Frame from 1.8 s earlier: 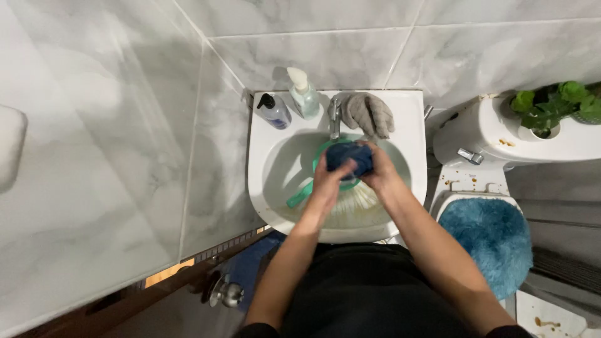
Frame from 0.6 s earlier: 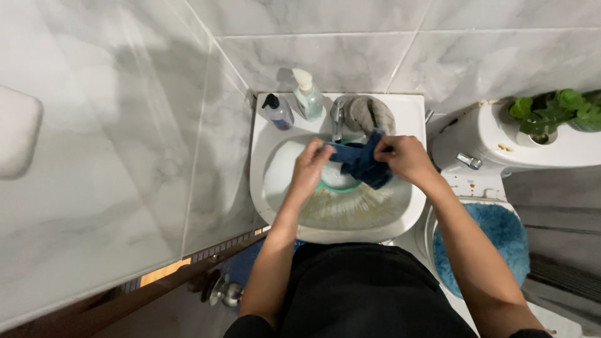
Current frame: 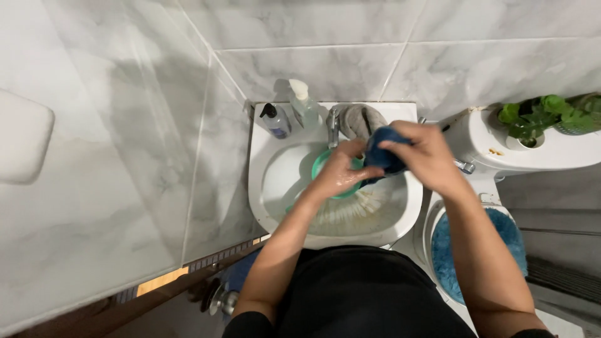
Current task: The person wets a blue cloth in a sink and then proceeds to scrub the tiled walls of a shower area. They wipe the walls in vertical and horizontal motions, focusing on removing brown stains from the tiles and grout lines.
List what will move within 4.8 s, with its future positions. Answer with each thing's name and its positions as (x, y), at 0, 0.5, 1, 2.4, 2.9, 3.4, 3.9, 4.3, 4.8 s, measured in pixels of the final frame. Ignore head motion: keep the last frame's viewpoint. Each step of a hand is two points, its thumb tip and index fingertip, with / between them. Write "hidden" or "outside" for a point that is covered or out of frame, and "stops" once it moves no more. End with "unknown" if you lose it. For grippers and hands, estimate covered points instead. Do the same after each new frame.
dark blue cloth: (385, 153) (375, 163) (379, 152) (359, 170) (352, 168) (376, 158) (367, 168) (370, 177) (369, 182)
left hand: (385, 176)/(371, 158) (380, 129)/(371, 133) (323, 154)/(294, 126) (358, 174)/(364, 150) (347, 168)/(354, 152) (371, 170)/(366, 167) (354, 162)/(350, 157) (393, 171)/(376, 152) (377, 159)/(381, 148)
right hand: (379, 146)/(383, 152) (415, 143)/(391, 142) (450, 148)/(456, 124) (363, 181)/(372, 128) (357, 171)/(359, 154) (412, 129)/(402, 131) (376, 180)/(385, 163) (370, 178)/(378, 145) (350, 198)/(361, 184)

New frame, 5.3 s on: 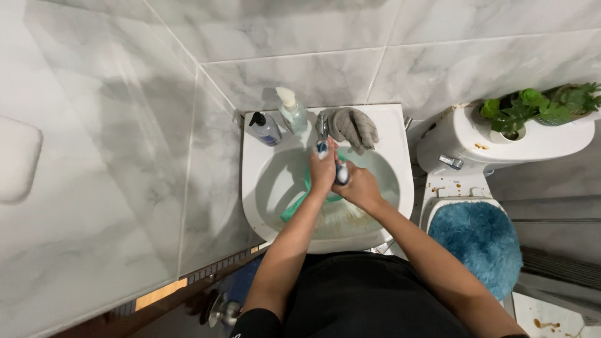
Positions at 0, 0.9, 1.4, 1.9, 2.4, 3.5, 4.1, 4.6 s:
dark blue cloth: (336, 167) (393, 185) (492, 257) outside outside hidden hidden hidden
left hand: (332, 142)/(336, 150) (409, 164)/(390, 181) (488, 238)/(472, 202) outside outside unknown
right hand: (327, 188)/(343, 172) (433, 163)/(429, 154) (531, 270)/(527, 258) outside outside unknown

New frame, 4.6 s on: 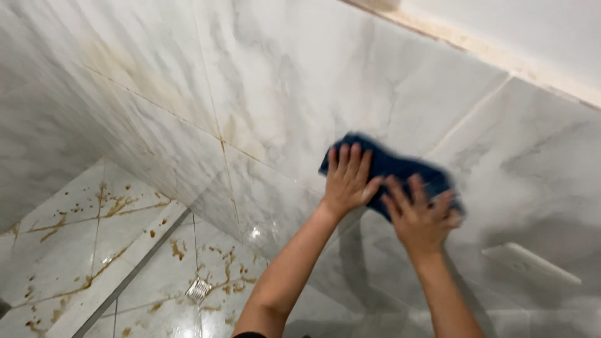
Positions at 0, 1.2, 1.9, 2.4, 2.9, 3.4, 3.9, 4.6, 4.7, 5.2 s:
dark blue cloth: (390, 176) (275, 153) (254, 141) (215, 115) (191, 59) (198, 70) (167, 96) (146, 93) (154, 83) (109, 63)
left hand: (383, 181)/(370, 150) (278, 156)/(255, 135) (262, 151)/(232, 127) (217, 121)/(187, 103) (198, 73)/(161, 41) (200, 77)/(170, 47) (174, 106)/(149, 89) (159, 103)/(133, 85) (164, 94)/(136, 69) (113, 70)/(89, 55)
right hand: (386, 198)/(383, 178) (277, 165)/(268, 154) (251, 151)/(242, 139) (210, 119)/(189, 106) (190, 73)/(172, 54) (198, 77)/(196, 59) (168, 105)/(161, 86) (143, 95)/(124, 83) (151, 91)/(137, 76) (95, 69)/(83, 51)

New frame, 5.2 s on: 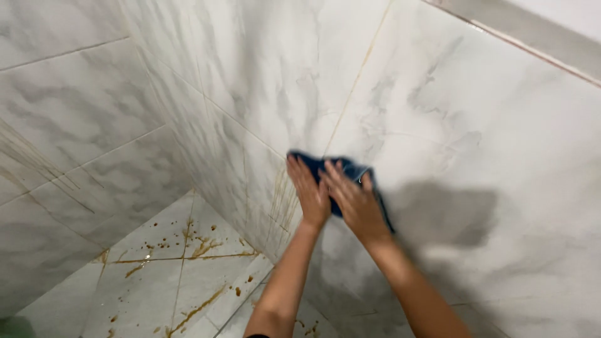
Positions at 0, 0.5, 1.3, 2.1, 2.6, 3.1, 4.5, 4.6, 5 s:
dark blue cloth: (338, 180) (410, 146) (398, 100) (335, 138) (370, 151) (321, 162) (233, 98) (243, 88) (173, 17)
left hand: (327, 179)/(303, 158) (395, 146)/(371, 104) (384, 103)/(348, 59) (325, 141)/(299, 113) (355, 151)/(329, 120) (312, 160)/(287, 141) (235, 96)/(216, 70) (240, 90)/(224, 57) (170, 13)/outside
right hand: (332, 193)/(325, 172) (395, 155)/(404, 129) (382, 119)/(390, 83) (327, 161)/(325, 133) (354, 168)/(358, 143) (333, 186)/(321, 158) (235, 110)/(230, 95) (248, 111)/(247, 94) (180, 35)/(176, 13)

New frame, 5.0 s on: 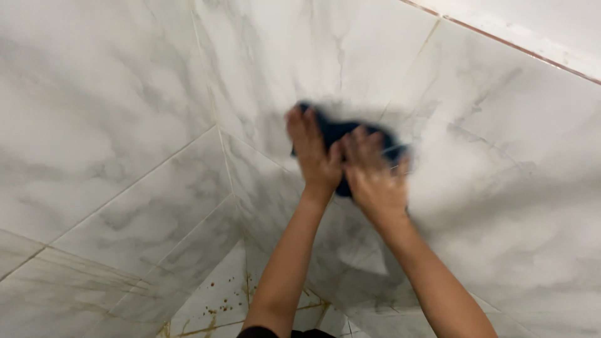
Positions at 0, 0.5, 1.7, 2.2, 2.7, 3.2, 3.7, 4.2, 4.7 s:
dark blue cloth: (347, 146) (359, 132) (255, 141) (261, 124) (300, 199) (359, 274) outside outside outside
left hand: (346, 143)/(314, 110) (352, 130)/(313, 94) (253, 143)/(227, 132) (264, 128)/(236, 107) (297, 203)/(282, 184) (350, 277)/(350, 252) outside outside outside
right hand: (351, 162)/(348, 138) (362, 149)/(364, 122) (267, 154)/(250, 141) (274, 146)/(260, 127) (310, 215)/(298, 210) (383, 306)/(367, 280) outside outside outside

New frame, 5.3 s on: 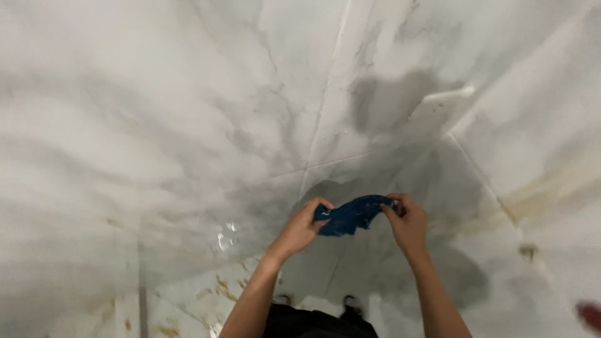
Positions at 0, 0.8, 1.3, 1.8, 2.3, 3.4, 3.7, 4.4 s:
dark blue cloth: (353, 215) (342, 180) (324, 181) (310, 172) (279, 188) (166, 242) (184, 209) (222, 221)
left hand: (328, 224)/(330, 208) (333, 186)/(318, 181) (313, 190)/(306, 184) (313, 180)/(292, 173) (275, 193)/(267, 192) (168, 241)/(141, 250) (186, 218)/(154, 219) (223, 225)/(198, 233)
right hand: (383, 209)/(387, 200) (348, 186)/(349, 176) (325, 183)/(329, 178) (311, 174)/(305, 173) (293, 191)/(283, 190) (163, 254)/(153, 253) (201, 210)/(188, 203) (235, 226)/(224, 223)

